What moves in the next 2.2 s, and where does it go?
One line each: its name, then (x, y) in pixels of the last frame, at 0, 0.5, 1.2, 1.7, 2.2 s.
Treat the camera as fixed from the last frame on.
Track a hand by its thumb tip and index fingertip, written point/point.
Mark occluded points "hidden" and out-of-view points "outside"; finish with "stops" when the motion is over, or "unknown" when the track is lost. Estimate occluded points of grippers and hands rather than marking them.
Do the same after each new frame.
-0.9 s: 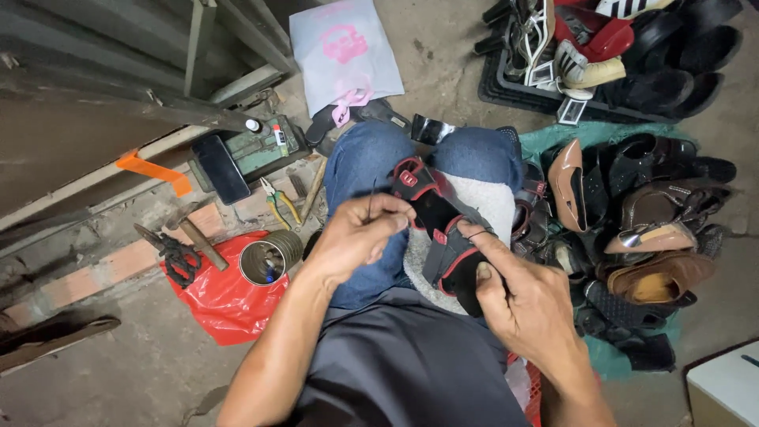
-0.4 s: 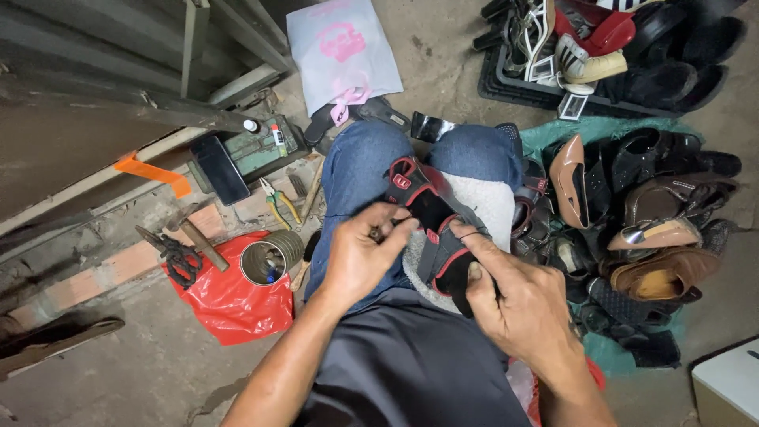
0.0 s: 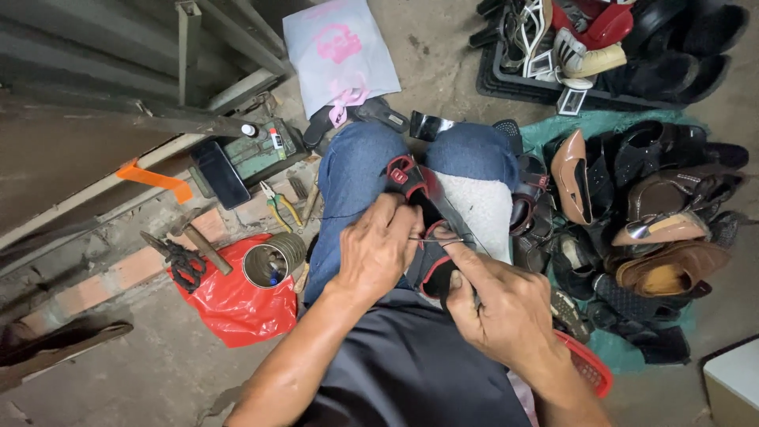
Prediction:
black and red sandal: (429, 230) (421, 229) (433, 236) (417, 240) (410, 247)
stitching awl: (417, 240) (419, 231) (382, 218) (102, 327) hidden
black thread: (453, 242) (448, 250) (461, 240) (453, 263) (439, 281)
left hand: (416, 215)/(408, 223) (403, 232)/(403, 206) (408, 214)/(408, 219) (82, 306)/(87, 330) (279, 252)/(274, 246)
right hand: (464, 278)/(448, 237) (459, 286)/(440, 239) (470, 274)/(455, 233) (449, 292)/(443, 252) (426, 317)/(434, 266)

